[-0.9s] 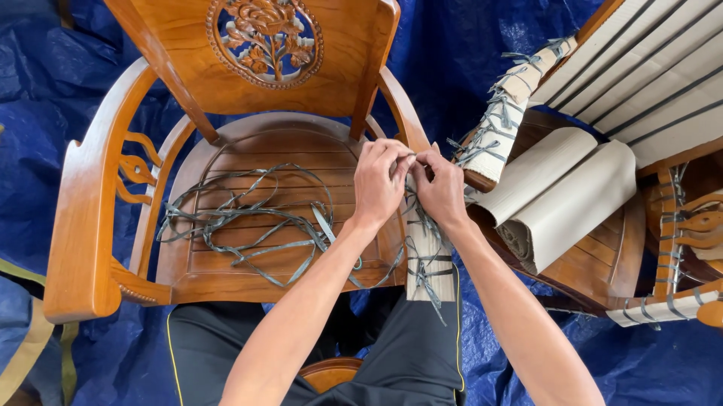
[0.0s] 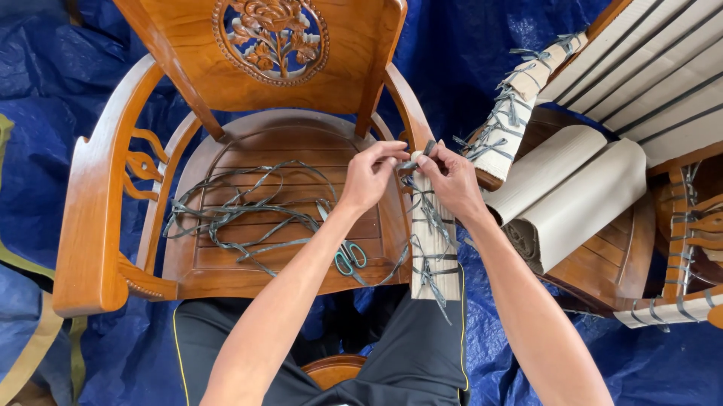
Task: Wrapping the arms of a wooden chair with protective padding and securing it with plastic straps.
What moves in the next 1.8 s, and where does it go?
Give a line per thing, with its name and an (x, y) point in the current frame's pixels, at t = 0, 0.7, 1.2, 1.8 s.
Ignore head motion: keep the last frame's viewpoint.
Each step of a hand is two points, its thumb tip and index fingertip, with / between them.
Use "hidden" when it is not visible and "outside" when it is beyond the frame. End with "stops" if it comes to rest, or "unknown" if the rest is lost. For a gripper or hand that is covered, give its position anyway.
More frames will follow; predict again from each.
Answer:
left hand: (392, 154)/(399, 141) (416, 167)/(413, 153) (411, 176)/(406, 174) (416, 170)/(425, 155)

